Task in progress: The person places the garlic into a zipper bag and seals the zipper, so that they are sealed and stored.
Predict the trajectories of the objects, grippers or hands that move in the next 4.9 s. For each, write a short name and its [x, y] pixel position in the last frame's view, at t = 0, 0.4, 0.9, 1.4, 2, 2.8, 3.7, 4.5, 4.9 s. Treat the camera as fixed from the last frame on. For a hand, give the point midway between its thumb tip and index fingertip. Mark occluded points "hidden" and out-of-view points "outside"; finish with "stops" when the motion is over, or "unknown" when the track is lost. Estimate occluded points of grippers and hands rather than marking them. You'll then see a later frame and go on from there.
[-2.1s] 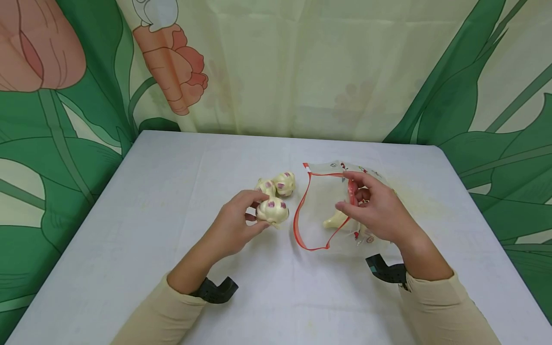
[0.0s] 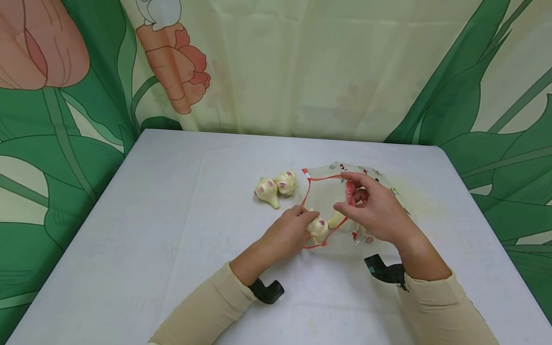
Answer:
white garlic bulb with purple marks: [317, 229] [320, 226] [325, 225] [329, 224] [336, 224] stops
white garlic bulb with purple marks: [267, 190] [267, 190] [267, 190] [267, 190] [267, 190] [267, 190] [268, 191] [267, 198] [268, 204]
left hand: [317, 226] [315, 225] [321, 228] [327, 226] [330, 226] [303, 213] [272, 190] [268, 197] [272, 201]

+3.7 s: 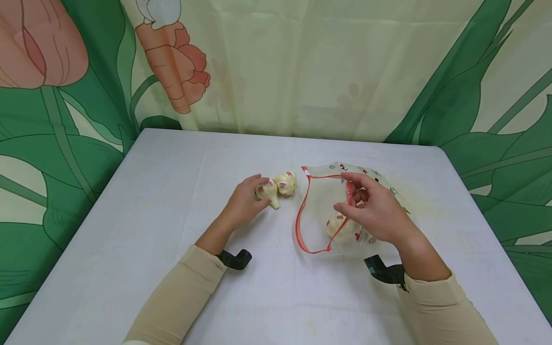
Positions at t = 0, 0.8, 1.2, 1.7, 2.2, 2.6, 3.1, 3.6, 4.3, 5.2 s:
white garlic bulb with purple marks: [267, 191] [267, 198] [268, 204] [266, 207] [268, 212] [274, 215] [296, 226] [310, 230] [320, 230] [325, 228]
left hand: [272, 190] [268, 197] [272, 201] [270, 209] [272, 213] [276, 216] [297, 225] [311, 229] [320, 228] [322, 234]

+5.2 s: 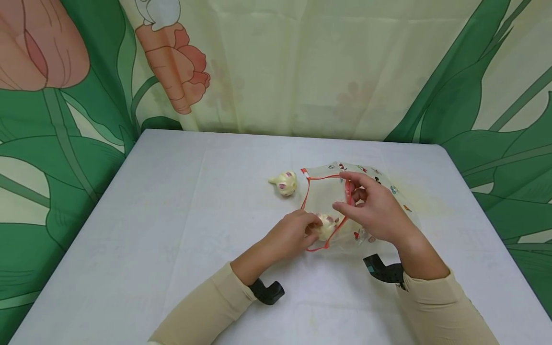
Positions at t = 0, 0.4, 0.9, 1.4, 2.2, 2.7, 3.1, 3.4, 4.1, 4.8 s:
white garlic bulb with purple marks: [324, 227] [330, 226] [334, 224] stops
left hand: [322, 233] [327, 230] [334, 229] [337, 229] [315, 215] [289, 191] [289, 183] [293, 183] [289, 187] [279, 191]

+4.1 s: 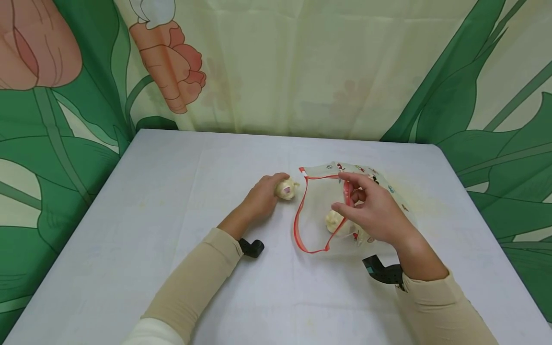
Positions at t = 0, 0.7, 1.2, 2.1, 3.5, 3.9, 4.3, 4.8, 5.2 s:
white garlic bulb with purple marks: [287, 189] [280, 192] [287, 201] [315, 205] [321, 208] [320, 208] [324, 209] [330, 198] [335, 196]
left hand: [286, 187] [276, 192] [278, 207] [303, 215] [312, 218] [308, 220] [315, 223] [327, 223] [334, 215]

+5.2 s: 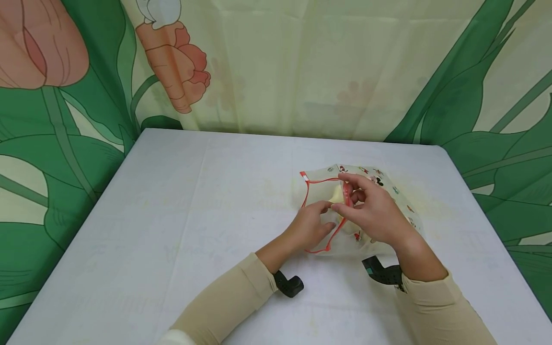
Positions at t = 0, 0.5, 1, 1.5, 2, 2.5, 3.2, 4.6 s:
left hand: [338, 215] [340, 213] [332, 212] [309, 183] [307, 177] [308, 176] [298, 170] [299, 179]
right hand: [339, 192] [339, 191] [340, 191] [340, 192] [338, 193] [343, 192] [350, 197] [304, 182]

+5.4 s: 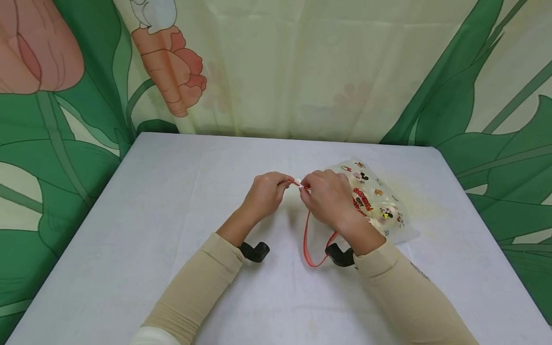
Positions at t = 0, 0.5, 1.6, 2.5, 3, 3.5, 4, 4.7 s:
clear printed bag with red zipper: [359, 206] [358, 205] [344, 196] [342, 195] [340, 195] [332, 191] stops
left hand: [294, 182] [291, 179] [278, 176] [276, 178] [274, 177] [269, 181] [267, 183] [262, 182]
right hand: [305, 187] [315, 192] [334, 209] [349, 226] [355, 231] [362, 228] [362, 233] [369, 238]

